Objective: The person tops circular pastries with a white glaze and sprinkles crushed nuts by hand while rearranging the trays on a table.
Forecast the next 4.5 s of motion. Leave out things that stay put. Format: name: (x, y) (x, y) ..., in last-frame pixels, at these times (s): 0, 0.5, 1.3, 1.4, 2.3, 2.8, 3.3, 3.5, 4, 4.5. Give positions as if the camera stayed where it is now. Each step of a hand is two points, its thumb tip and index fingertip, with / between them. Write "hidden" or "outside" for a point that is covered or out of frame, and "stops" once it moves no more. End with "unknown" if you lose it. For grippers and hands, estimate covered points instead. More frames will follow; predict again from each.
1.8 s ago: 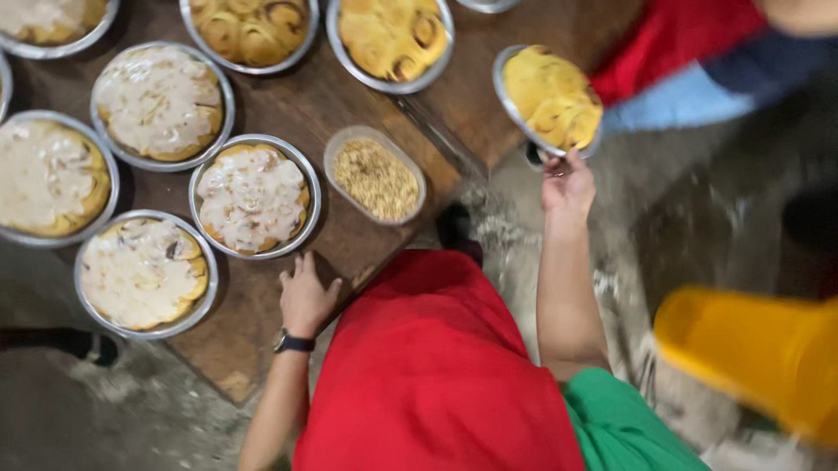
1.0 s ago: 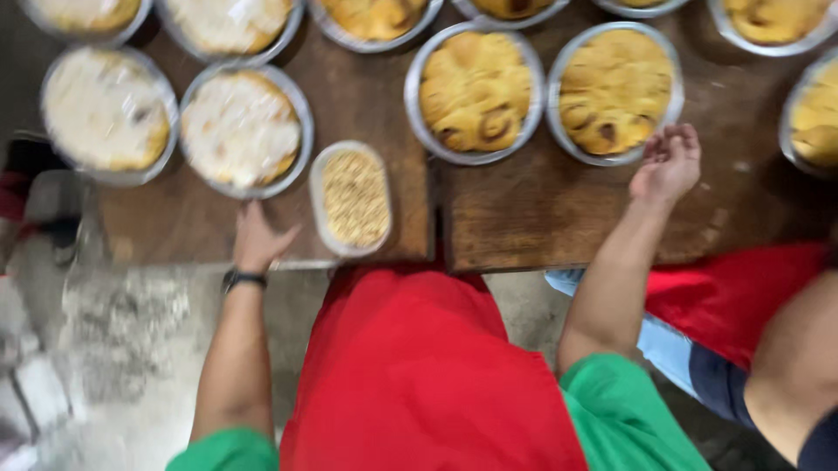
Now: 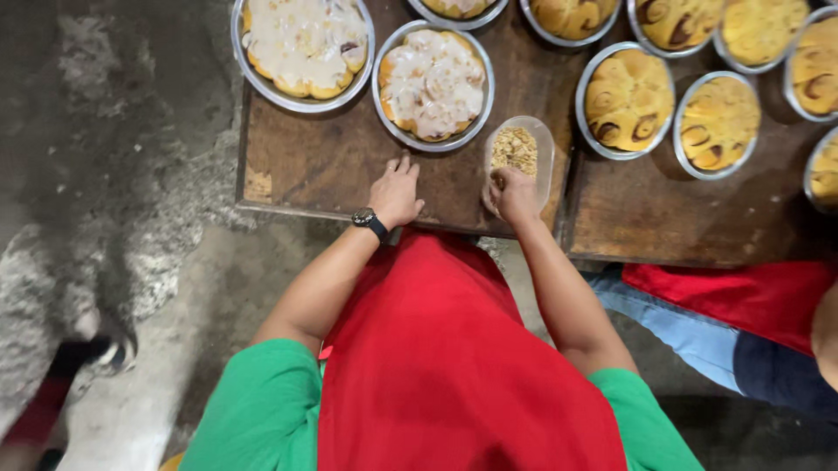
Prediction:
left hand: (421, 205)/(415, 165) (420, 205)/(415, 166) (429, 197)/(413, 158) (427, 196)/(412, 157) (427, 192)/(420, 143) (428, 203)/(412, 157) (476, 198)/(467, 171) (486, 203)/(480, 168) (484, 199)/(477, 157) (488, 201)/(479, 155)
right hand: (492, 184)/(495, 176) (521, 169)/(520, 162) (516, 165)/(514, 160) (515, 161)/(511, 155) (545, 183)/(535, 179) (508, 149)/(510, 134) (497, 196)/(502, 172) (499, 185)/(499, 168) (511, 161)/(519, 139) (506, 166)/(496, 148)

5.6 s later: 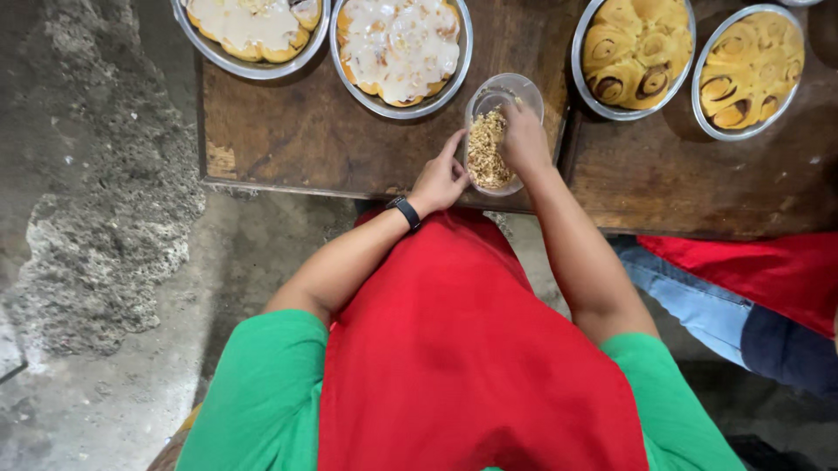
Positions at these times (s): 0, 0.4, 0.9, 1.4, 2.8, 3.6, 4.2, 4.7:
right hand: (504, 136)/(496, 118) (488, 147)/(475, 130) (499, 159)/(500, 132) (503, 121)/(497, 109) (499, 161)/(493, 151) (492, 164)/(479, 153) (512, 160)/(506, 148) (513, 137)/(506, 113)

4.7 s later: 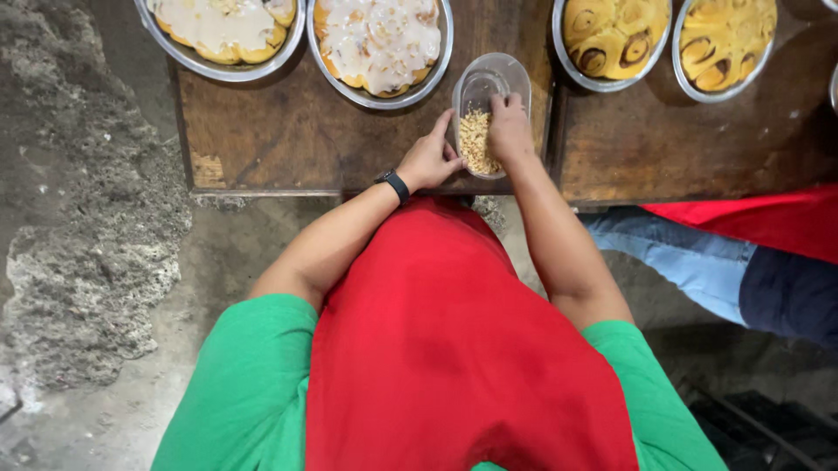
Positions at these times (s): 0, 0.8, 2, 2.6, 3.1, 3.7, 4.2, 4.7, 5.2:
round metal pan of white-glazed rolls: hidden hidden (809, 135) (809, 135) (821, 142) (680, 256) (451, 409) (405, 426) (458, 333)
left hand: (464, 163)/(448, 106) (463, 160)/(438, 118) (463, 163)/(446, 108) (544, 186)/(546, 165) (601, 172)/(594, 157) (524, 193)/(517, 177) (445, 242)/(437, 229) (414, 240)/(405, 225) (420, 200)/(409, 188)
right hand: (502, 118)/(493, 94) (499, 133)/(480, 119) (512, 115)/(500, 122) (601, 182)/(597, 175) (685, 156)/(683, 149) (601, 173)/(595, 164) (486, 192)/(480, 181) (478, 170)/(477, 160) (505, 143)/(492, 138)

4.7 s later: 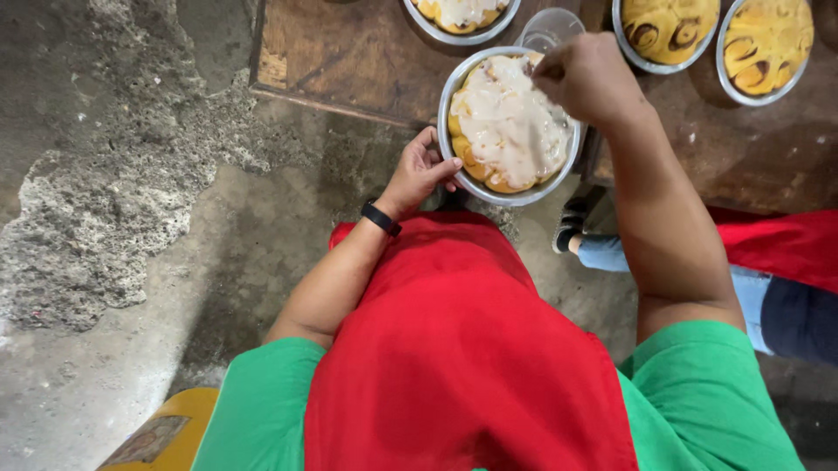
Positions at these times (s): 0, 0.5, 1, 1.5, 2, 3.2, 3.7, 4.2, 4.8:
round metal pan of white-glazed rolls: (509, 126) (582, 30) outside (507, 23) (501, 20) outside outside outside outside
left hand: (458, 160)/(451, 146) (470, 122)/(460, 112) (487, 109)/(476, 99) (452, 110)/(439, 103) (447, 110)/(437, 100) (436, 90)/(422, 84) (412, 76)/(402, 66) (408, 74)/(399, 61) (445, 36)/(435, 21)
right hand: (536, 90)/(536, 82) (564, 71)/(552, 66) (520, 40)/(506, 38) (532, 52)/(515, 51) (554, 11)/(537, 18) (551, 66)/(549, 60) outside outside outside

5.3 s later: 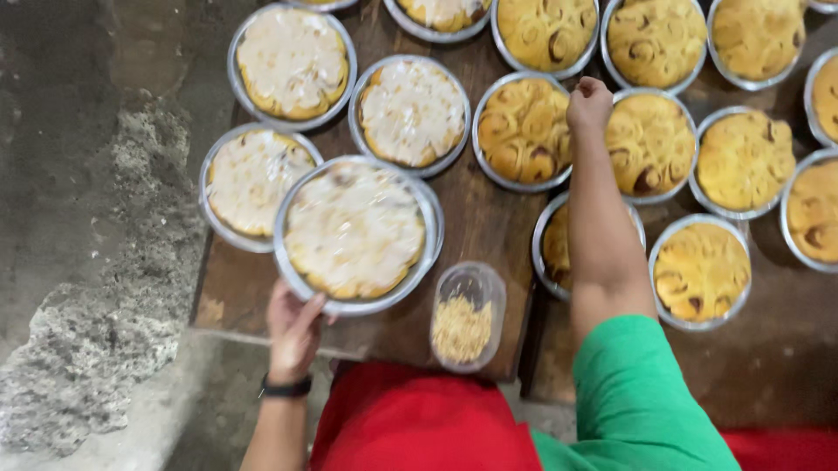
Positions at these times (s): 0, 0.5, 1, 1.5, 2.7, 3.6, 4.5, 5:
round metal pan of white-glazed rolls: (355, 234) (332, 195) (473, 62) (529, 28) hidden hidden hidden hidden
round metal pan of unglazed rolls: (545, 26) (535, 14) (669, 99) (688, 242) outside hidden hidden hidden
left hand: (320, 296)/(308, 274) (307, 259)/(290, 245) (441, 102)/(427, 87) (511, 45)/(499, 42) (397, 296)/(402, 274) (269, 324)/(232, 278) (267, 328)/(230, 286) (267, 327)/(231, 285)
right hand: (576, 86)/(579, 76) (563, 56)/(562, 61) (693, 170)/(696, 158) (702, 319)/(710, 317) (674, 336)/(679, 327) (488, 286)/(483, 266) (479, 300)/(470, 276) (468, 304)/(462, 292)

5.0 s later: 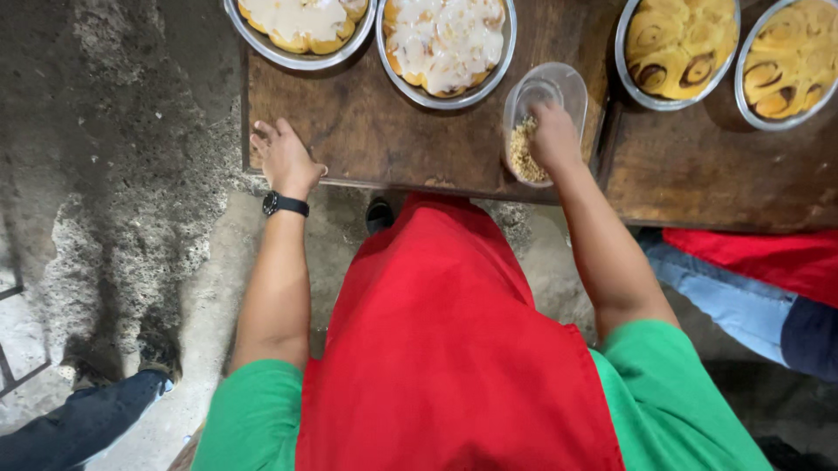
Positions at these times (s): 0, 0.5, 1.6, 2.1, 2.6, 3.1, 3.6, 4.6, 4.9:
right hand: (538, 128)/(530, 117) (553, 133)/(543, 118) (547, 161)/(538, 146) (556, 127)/(543, 109) (536, 138)/(517, 114) (554, 127)/(552, 103) (558, 127)/(546, 121) (554, 119)/(549, 118) (549, 149)/(540, 141)

